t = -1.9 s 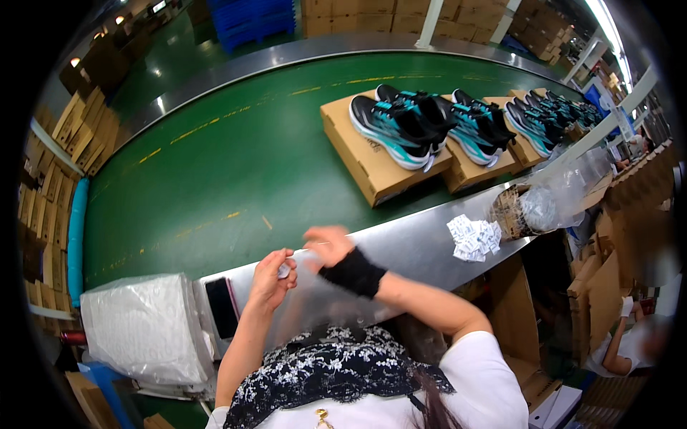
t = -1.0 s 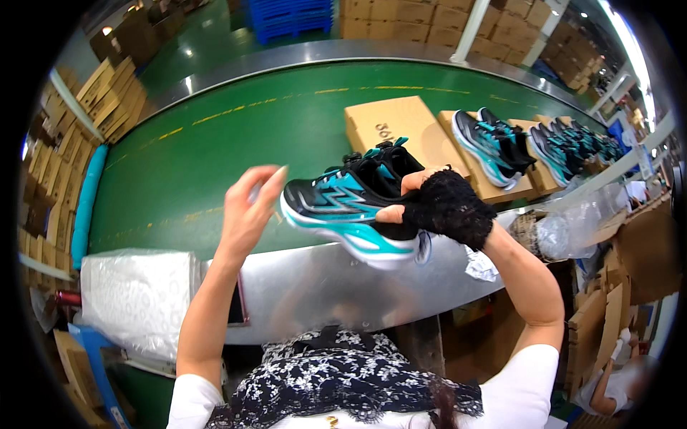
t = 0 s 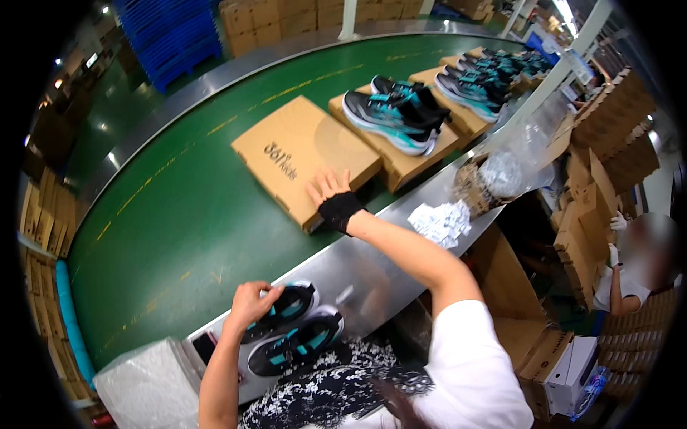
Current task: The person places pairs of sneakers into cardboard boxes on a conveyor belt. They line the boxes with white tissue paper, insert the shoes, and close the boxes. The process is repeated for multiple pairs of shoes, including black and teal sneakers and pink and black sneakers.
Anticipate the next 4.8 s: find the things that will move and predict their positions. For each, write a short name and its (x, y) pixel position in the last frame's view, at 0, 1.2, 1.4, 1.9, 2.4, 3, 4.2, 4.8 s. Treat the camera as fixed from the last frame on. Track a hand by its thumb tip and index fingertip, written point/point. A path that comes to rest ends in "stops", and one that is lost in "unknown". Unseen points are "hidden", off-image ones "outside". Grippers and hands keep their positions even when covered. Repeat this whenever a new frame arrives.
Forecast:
black and teal sneaker: (281, 308) (207, 342) (207, 342) (207, 342) (207, 342) (207, 342) (207, 342) (220, 311)
361° kids cardboard shoebox: (306, 160) (231, 236) (222, 238) (174, 220) (174, 220) (174, 220) (202, 256) (190, 264)
white patterned tissue paper sheet: hidden (159, 395) (165, 400) (144, 309) (218, 259) (274, 230) (227, 238) (215, 241)
left hand: (281, 288)/(271, 294) (177, 399)/(172, 400) (168, 407)/(171, 410) (129, 306)/(133, 301) (186, 294)/(160, 277) (181, 309)/(181, 305) (229, 276)/(215, 257) (248, 338)/(231, 315)
right hand: (318, 204)/(307, 187) (272, 274)/(263, 266) (257, 269)/(249, 265) (206, 328)/(180, 299) (398, 146)/(408, 148) (326, 361)/(330, 346) (304, 263)/(307, 245) (284, 309)/(276, 285)

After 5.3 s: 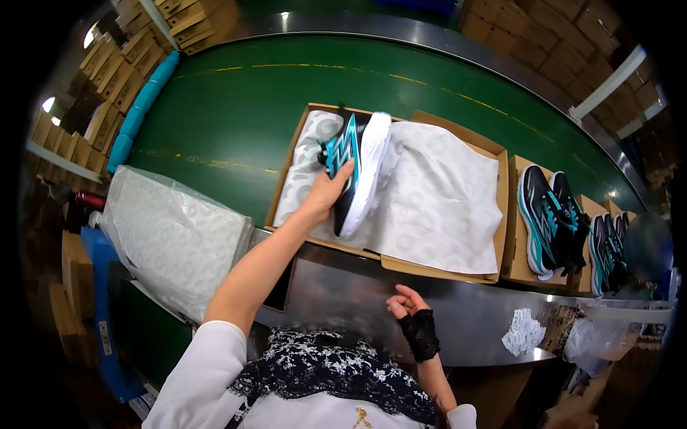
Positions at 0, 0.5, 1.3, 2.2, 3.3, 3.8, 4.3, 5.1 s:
black and teal sneaker: (355, 169) (370, 170) hidden hidden hidden hidden hidden hidden
361° kids cardboard shoebox: (343, 182) (376, 178) (367, 224) (433, 334) (191, 303) (144, 321) (171, 362) hidden
black and teal sneaker: (539, 222) (539, 222) (539, 222) (539, 222) (539, 222) (515, 206) (354, 311) (353, 316)
black and teal sneaker: (569, 217) (569, 217) (569, 217) (569, 217) (569, 217) (542, 196) (386, 285) (382, 283)
361° kids cardboard shoebox: (526, 234) (526, 234) (526, 234) (526, 234) (526, 234) (526, 234) (526, 234) (444, 208)
left hand: (351, 168)/(344, 176) (282, 172)/(304, 176) (312, 201)/(332, 207) (328, 349)/(325, 296) (172, 308)/(194, 284) (141, 348)/(152, 331) (326, 255)/(321, 233) (394, 256)/(381, 246)
right hand: (392, 303)/(396, 288) (422, 247)/(431, 226) (454, 268)/(440, 234) (424, 216)/(446, 205) (548, 237)/(557, 227) (526, 231)/(537, 223) (391, 337)/(405, 321) (533, 283)/(535, 279)

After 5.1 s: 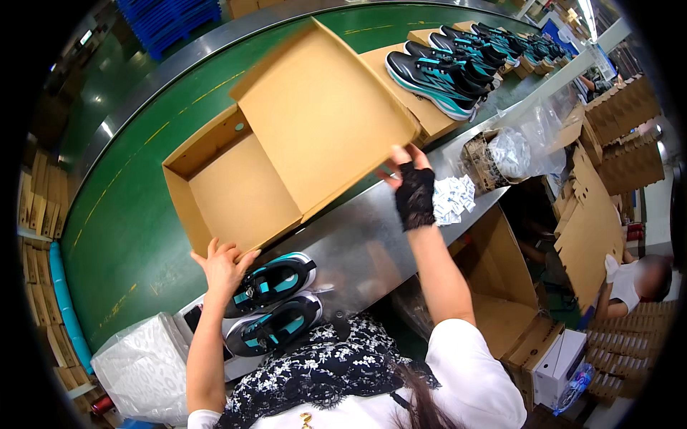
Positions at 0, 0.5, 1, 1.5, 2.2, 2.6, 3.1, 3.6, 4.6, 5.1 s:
black and teal sneaker: (270, 282) (270, 282) (270, 282) (270, 282) (270, 282) (270, 282) (270, 282) (270, 282) (238, 280) (204, 206)
361° kids cardboard shoebox: (258, 177) (243, 185) stops
white patterned tissue paper sheet: hidden hidden (154, 375) (154, 370) (203, 212) (236, 182) (265, 154) (213, 187) stops
small bunch of white desiccant packets: hidden hidden (292, 202) (360, 229) (359, 237) stops
left hand: (254, 254)/(241, 255) (183, 292)/(171, 282) (168, 370)/(164, 376) (125, 388)/(132, 395) (209, 238)/(172, 209) (144, 271)/(117, 274) (163, 253)/(164, 250) (113, 229)/(127, 216) (238, 321)/(213, 290) (196, 209)/(202, 213)
right hand: (396, 156)/(402, 148) (430, 185)/(434, 182) (299, 185)/(293, 178) (358, 234)/(361, 216) (354, 96)/(357, 101) (440, 130)/(455, 127) (279, 332)/(282, 319) (206, 239)/(215, 233) (275, 276)/(264, 262) (290, 250)/(290, 237)

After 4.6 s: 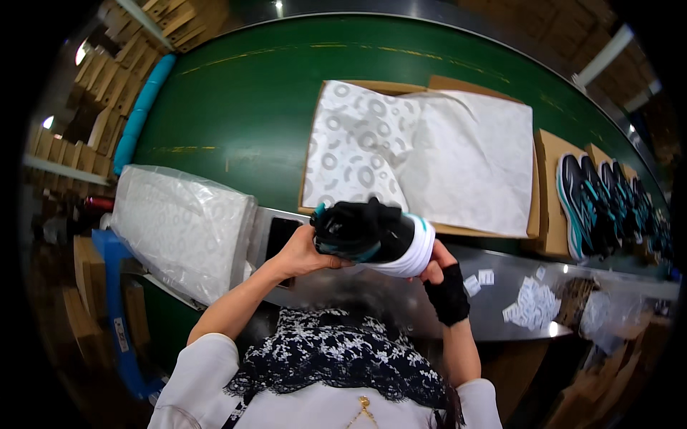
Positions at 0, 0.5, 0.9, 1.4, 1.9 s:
black and teal sneaker: (372, 236) (378, 153) hidden hidden hidden
361° kids cardboard shoebox: (370, 156) (370, 156) (386, 147) (383, 153) (381, 142)
left hand: (346, 266)/(346, 226) (379, 152)/(372, 157) (294, 148)/(310, 148) (326, 174)/(326, 179) (292, 141)/(327, 153)
right hand: (419, 261)/(412, 243) (429, 249)/(431, 238) (438, 219)/(439, 195) (433, 228)/(417, 202) (482, 198)/(496, 157)

